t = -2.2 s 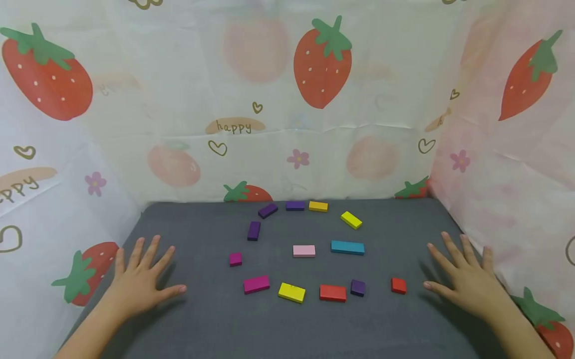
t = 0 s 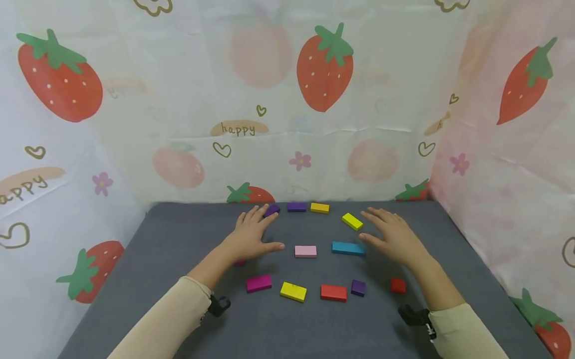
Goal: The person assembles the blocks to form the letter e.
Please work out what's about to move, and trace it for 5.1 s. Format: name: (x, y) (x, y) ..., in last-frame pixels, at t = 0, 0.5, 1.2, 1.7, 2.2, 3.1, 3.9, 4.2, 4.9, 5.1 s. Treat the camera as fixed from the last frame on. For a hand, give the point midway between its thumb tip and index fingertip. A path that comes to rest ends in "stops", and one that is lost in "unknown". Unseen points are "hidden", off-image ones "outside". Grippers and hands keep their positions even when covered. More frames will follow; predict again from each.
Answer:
long blue block: (348, 248) (348, 248) (348, 248) (342, 247) (343, 247) (342, 246) (334, 245) (330, 244) (325, 244) (325, 244)
left hand: (278, 226) (294, 228) (301, 237) (306, 243) (309, 244) (308, 239) stops
right hand: (353, 223) (344, 226) (337, 233) (334, 236) (332, 240) (331, 241) (324, 239) (320, 238) (315, 238) (315, 238)

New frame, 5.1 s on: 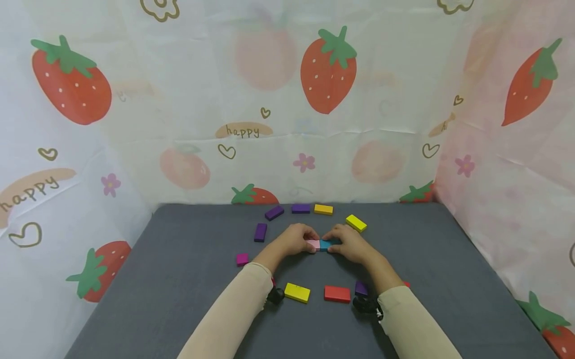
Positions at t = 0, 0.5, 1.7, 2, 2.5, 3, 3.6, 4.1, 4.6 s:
right hand: (319, 239) (319, 239) (323, 238) (324, 238) (330, 231) (341, 217) (344, 216) stops

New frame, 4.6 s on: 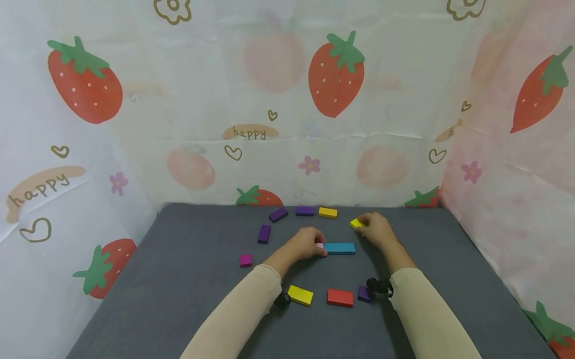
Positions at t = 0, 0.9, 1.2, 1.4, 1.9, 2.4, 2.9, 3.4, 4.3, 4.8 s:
bright yellow block: (358, 224) (352, 226) (349, 227) (347, 229) (346, 232) stops
right hand: (349, 221) (345, 222) (342, 224) (341, 225) (339, 228) stops

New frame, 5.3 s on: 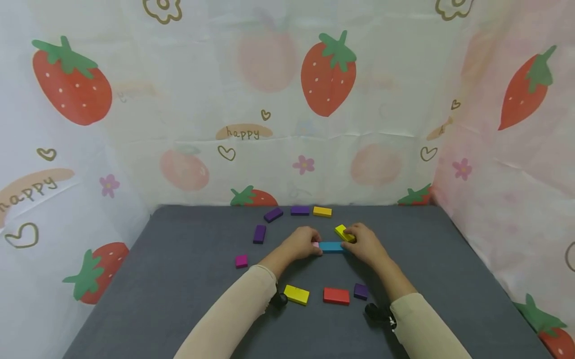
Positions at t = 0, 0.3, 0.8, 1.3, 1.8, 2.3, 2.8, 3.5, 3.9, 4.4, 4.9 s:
left hand: (316, 242) (316, 242) (316, 241) (317, 235) (312, 213) (315, 207) (316, 210) (317, 208) (313, 207) (313, 212) (311, 217)

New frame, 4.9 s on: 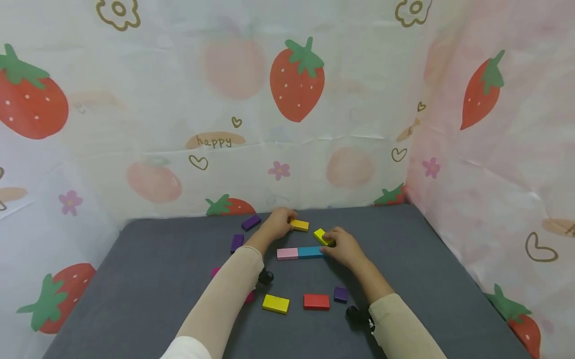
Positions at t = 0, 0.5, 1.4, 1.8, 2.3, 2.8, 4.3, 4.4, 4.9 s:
left hand: (290, 222) (295, 220) (299, 221) (298, 221) (297, 222) (298, 222) (270, 215) stops

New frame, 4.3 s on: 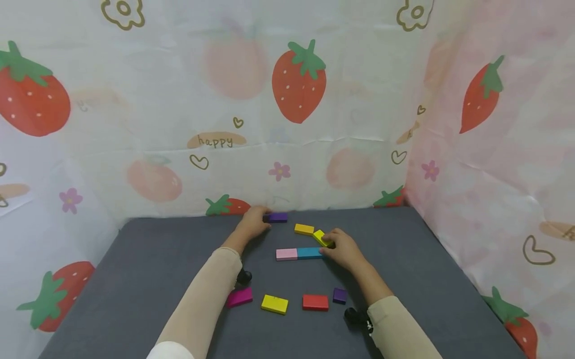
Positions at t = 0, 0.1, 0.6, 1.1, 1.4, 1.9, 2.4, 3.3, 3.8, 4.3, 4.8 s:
purple rectangular block: (278, 217) (278, 217) (278, 217) (279, 217) (282, 220) (281, 222) (281, 223) (285, 229) stops
left hand: (269, 216) (270, 216) (272, 214) (273, 214) (275, 215) (274, 216) (273, 218) (277, 224) stops

